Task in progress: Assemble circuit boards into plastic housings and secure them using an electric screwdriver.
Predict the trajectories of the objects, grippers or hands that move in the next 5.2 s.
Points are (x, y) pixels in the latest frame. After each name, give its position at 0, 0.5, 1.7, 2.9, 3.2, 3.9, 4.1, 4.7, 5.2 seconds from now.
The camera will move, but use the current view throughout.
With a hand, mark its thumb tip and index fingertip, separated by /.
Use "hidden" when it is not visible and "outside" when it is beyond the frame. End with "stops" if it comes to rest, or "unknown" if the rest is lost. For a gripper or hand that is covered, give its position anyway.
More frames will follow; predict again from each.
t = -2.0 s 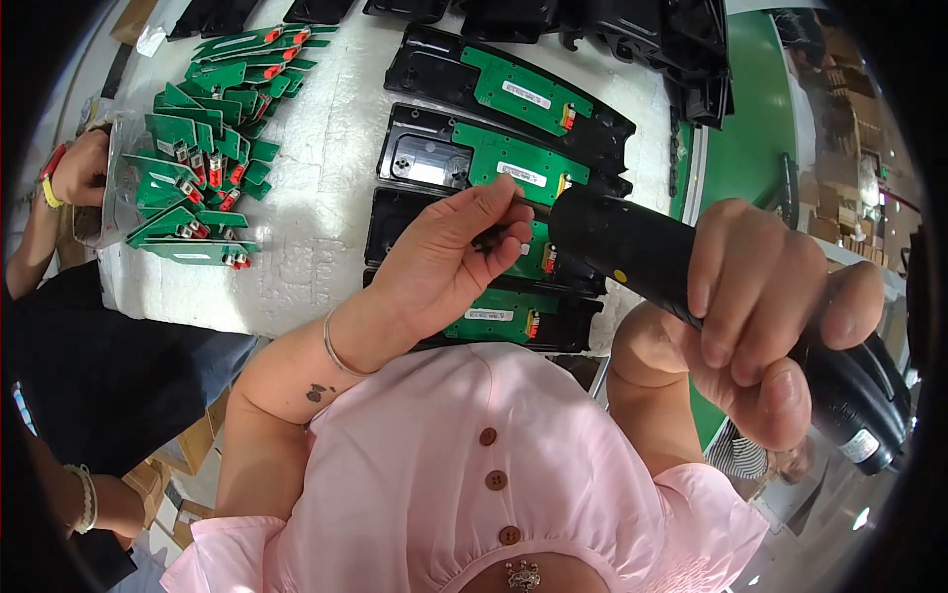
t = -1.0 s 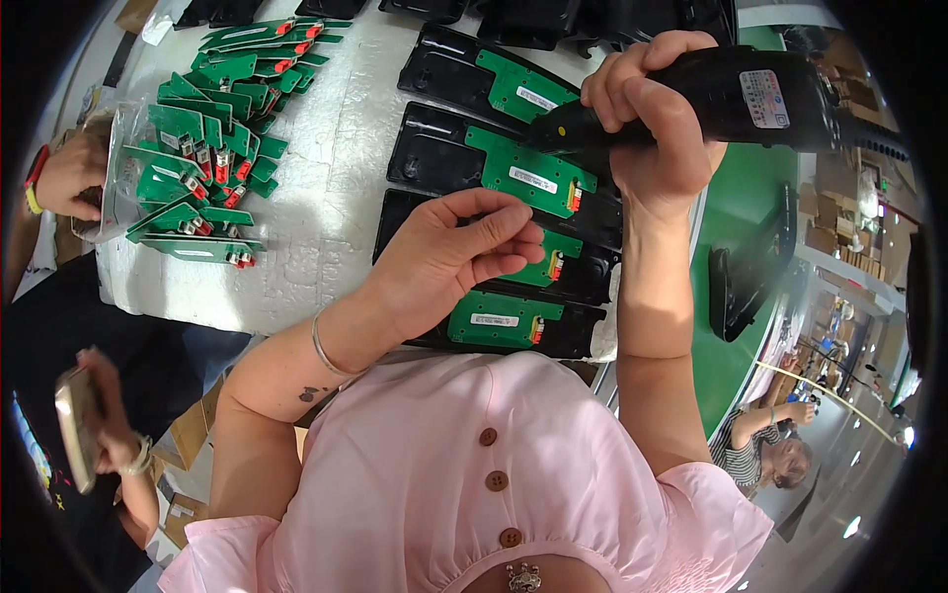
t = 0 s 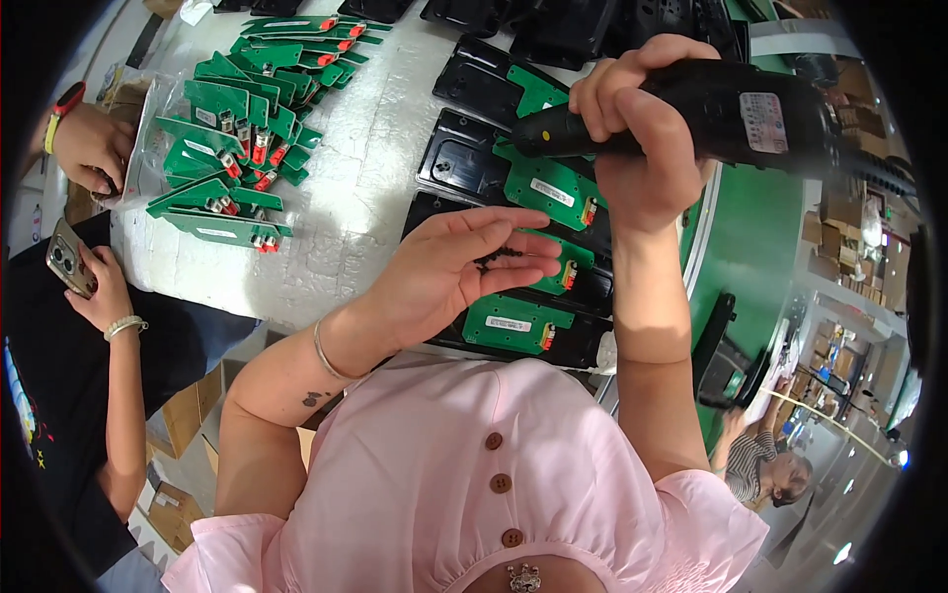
black electric screwdriver: (681, 116) (647, 73) (679, 118) (698, 185) (683, 178) (739, 282) (739, 325) (712, 217) (700, 212)
handful of small black screws: (493, 258) hidden (456, 238) (501, 280) (499, 283) (499, 258) (520, 266) (514, 285) (523, 277)
left hand: (501, 212)/(536, 216) (496, 211)/(514, 209) (466, 187)/(503, 194) (511, 233)/(546, 242) (512, 241)/(532, 250) (511, 212)/(528, 216) (530, 215)/(546, 228) (528, 240)/(555, 251) (520, 229)/(536, 223)
right hand: (641, 103)/(645, 46) (589, 73)/(596, 32) (699, 105)/(677, 20) (670, 173)/(704, 124) (645, 160)/(673, 116) (742, 329)/(836, 278) (785, 399)/(830, 360) (683, 200)/(718, 162) (662, 197)/(685, 155)

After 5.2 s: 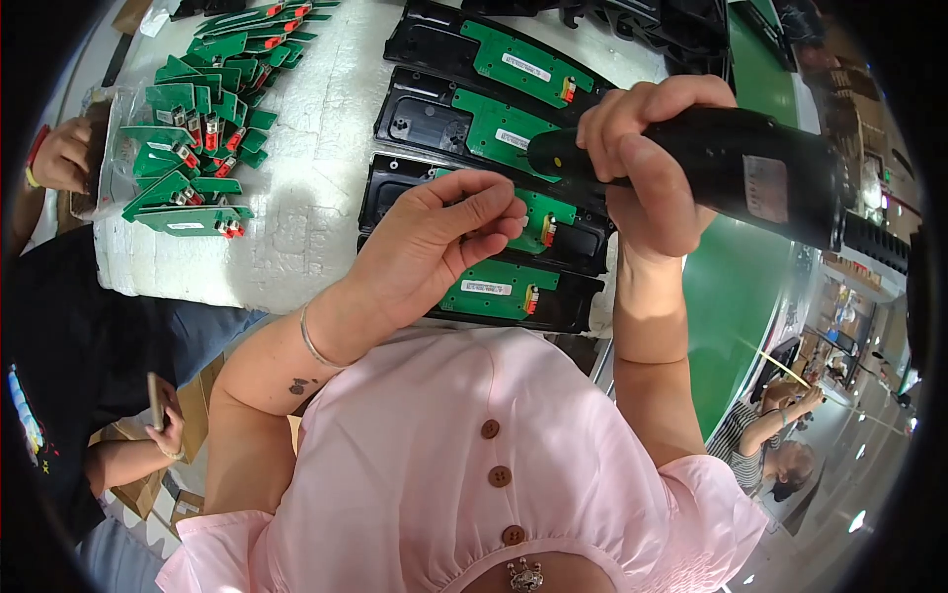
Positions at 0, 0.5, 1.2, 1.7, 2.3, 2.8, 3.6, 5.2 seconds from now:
black electric screwdriver: (689, 160) (748, 298) (726, 190) (722, 177) (756, 277) (725, 119) (775, 285) (775, 310)
handful of small black screws: (499, 241) (508, 231) (510, 250) (526, 242) (547, 233) (523, 250) (524, 225) hidden
left hand: (492, 189)/(510, 182) (518, 182)/(539, 191) (526, 205)/(550, 218) (522, 187)/(542, 190) (552, 168)/(582, 201) (544, 213)/(563, 220) (538, 179)/(560, 183) (533, 229)/(546, 228)
right hand: (643, 145)/(667, 96) (793, 389)/(852, 333) (700, 168)/(732, 132) (701, 171)/(724, 129) (773, 330)/(845, 272) (706, 95)/(715, 58) (813, 372)/(870, 337) (790, 357)/(843, 341)

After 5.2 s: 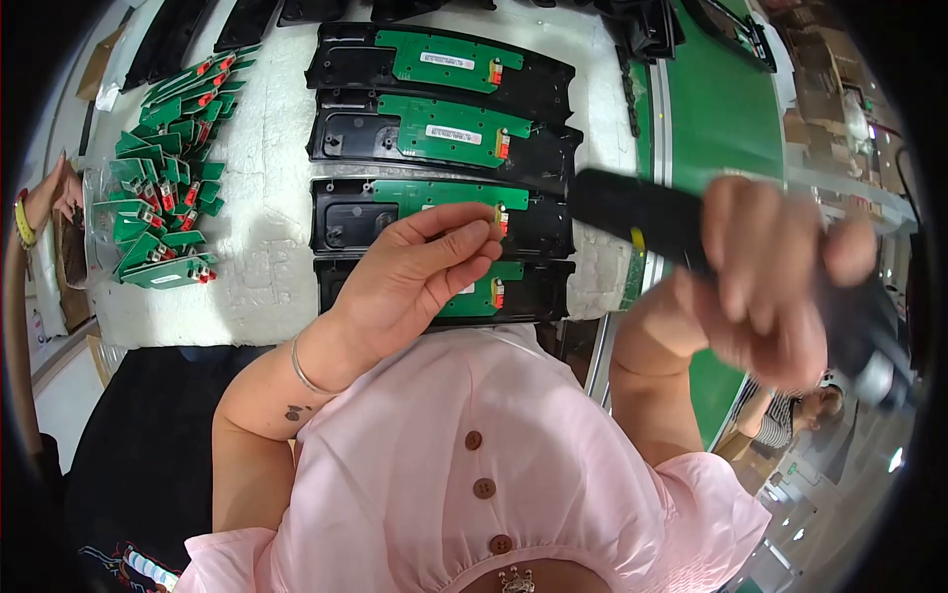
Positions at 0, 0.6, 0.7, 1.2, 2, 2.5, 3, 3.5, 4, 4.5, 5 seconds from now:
black electric screwdriver: (741, 255) (680, 376) (680, 375) (688, 371) (658, 219) (620, 200) (683, 355) (671, 340) (660, 175) (636, 148) (703, 345)
handful of small black screws: hidden hidden hidden hidden (458, 313) (461, 298) (465, 282) (466, 284) (454, 284) (457, 315) (460, 342)
left hand: (473, 218)/(490, 214) (484, 259)/(500, 254) (482, 259)/(501, 252) (479, 249)/(501, 249) (463, 268)/(495, 279) (470, 266)/(488, 254) (474, 239)/(497, 234) (471, 235)/(496, 252) (457, 246)/(494, 240) (466, 256)/(488, 241) (481, 235)/(505, 234)
right hand: (773, 310)/(839, 279) (706, 477)/(778, 448) (717, 469)/(785, 442) (729, 470)/(794, 437) (620, 207)/(664, 144) (567, 202)/(575, 137) (732, 462)/(797, 435) (718, 434)/(790, 386) (633, 161)/(665, 103) (588, 143)/(610, 92) (738, 458)/(815, 402)

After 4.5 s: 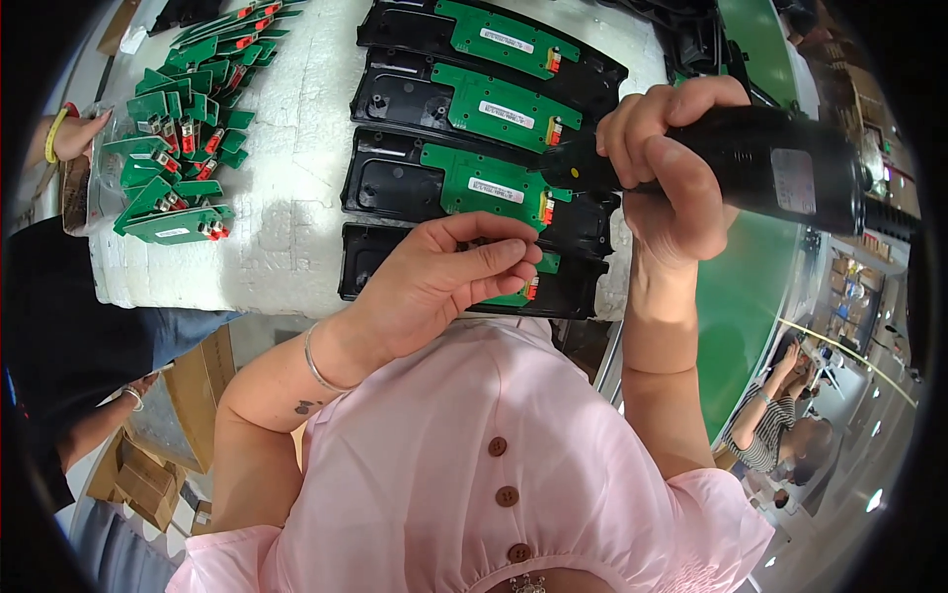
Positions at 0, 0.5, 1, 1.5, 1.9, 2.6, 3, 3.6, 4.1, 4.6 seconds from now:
black electric screwdriver: (704, 159) (751, 349) (708, 270) (712, 255) (716, 239) (772, 386) (803, 259) (755, 180) (766, 187) (749, 261)
handful of small black screws: (488, 303) (486, 332) (484, 357) hidden hidden hidden (538, 249) hidden hidden (530, 224)
left hand: (507, 242)/(530, 231) (527, 222)/(549, 225) (507, 323)/(529, 337) (542, 317)/(558, 320) (519, 273)/(529, 265) (492, 189)/(521, 190) (542, 216)/(573, 225) (534, 207)/(549, 214) (534, 199)/(549, 198) (527, 170)/(563, 193)
right hand: (660, 146)/(685, 103) (774, 455)/(842, 405) (712, 280)/(749, 224) (699, 246)/(738, 190) (625, 218)/(637, 187) (729, 388)/(778, 353) (778, 239)/(810, 188) (729, 163)/(744, 122) (739, 180)/(764, 132) (766, 294)/(827, 225)

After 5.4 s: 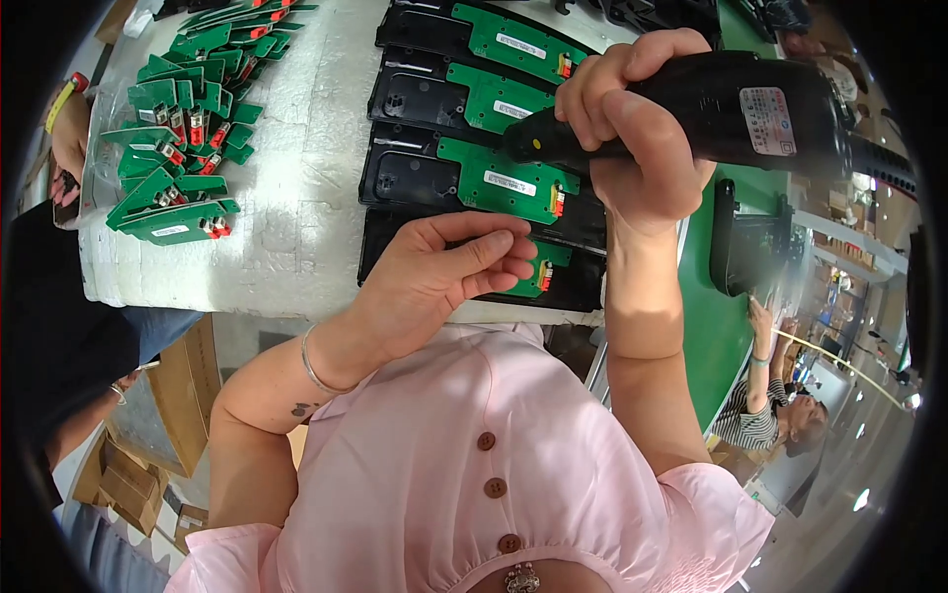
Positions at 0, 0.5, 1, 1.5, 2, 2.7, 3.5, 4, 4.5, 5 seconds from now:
black electric screwdriver: (681, 116) (733, 319) (703, 175) (680, 144) (727, 341) (703, 254) (723, 329) (691, 326) (654, 219) (694, 339)
handful of small black screws: hidden hidden (489, 281) hidden hidden (501, 298) (496, 297) (493, 297) (449, 288) (449, 284)
left hand: (499, 233)/(519, 226) (485, 209)/(508, 208) (494, 226)/(535, 239) (490, 237)/(510, 242) (487, 225)/(510, 220) (511, 253)/(547, 261) (491, 244)/(506, 241) (483, 229)/(531, 264) (482, 274)/(497, 288) unknown
right hand: (630, 107)/(634, 62) (790, 419)/(845, 374) (679, 162)/(692, 93) (631, 135)/(643, 83) (771, 428)/(839, 380) (684, 241)/(724, 192) (745, 390)/(819, 367) (698, 354)/(794, 301) (600, 203)/(621, 132) (711, 411)/(819, 376)

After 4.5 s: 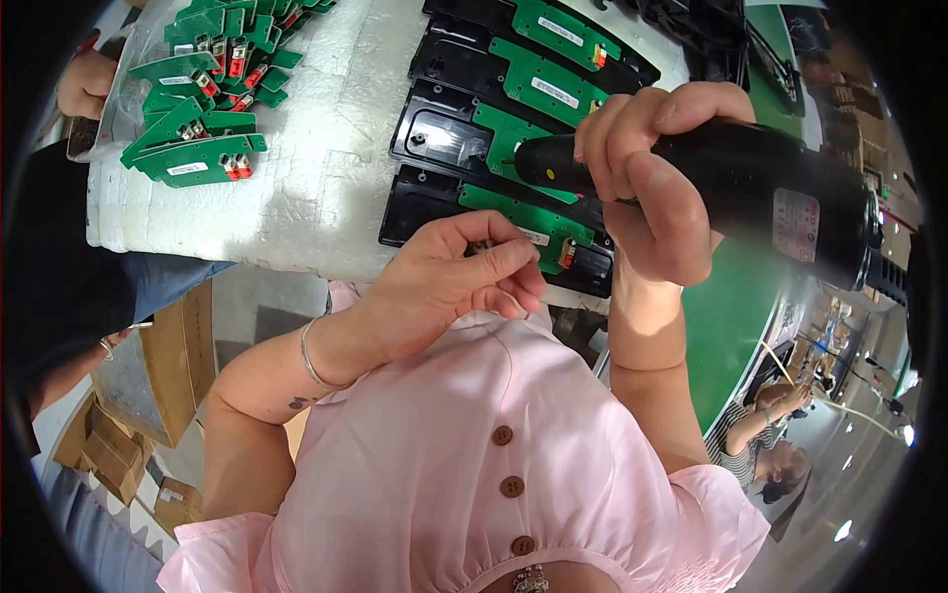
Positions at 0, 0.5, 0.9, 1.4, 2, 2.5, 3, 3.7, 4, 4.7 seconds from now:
black electric screwdriver: (699, 178) (747, 277) (720, 305) (668, 70) (745, 206) (721, 350) (687, 289) (694, 344) (687, 378) (691, 262)
handful of small black screws: (480, 249) (482, 243) (483, 237) (482, 260) (493, 261) (504, 262) (512, 318) hidden hidden (499, 308)
right hand: (650, 159)/(672, 97) (762, 354)/(858, 308) (769, 402)/(849, 348) (611, 16)/outside (743, 245)/(843, 198) (760, 455)/(818, 422) (680, 284)/(713, 218) (692, 376)/(757, 333) (708, 460)/(773, 432) (678, 251)/(704, 181)

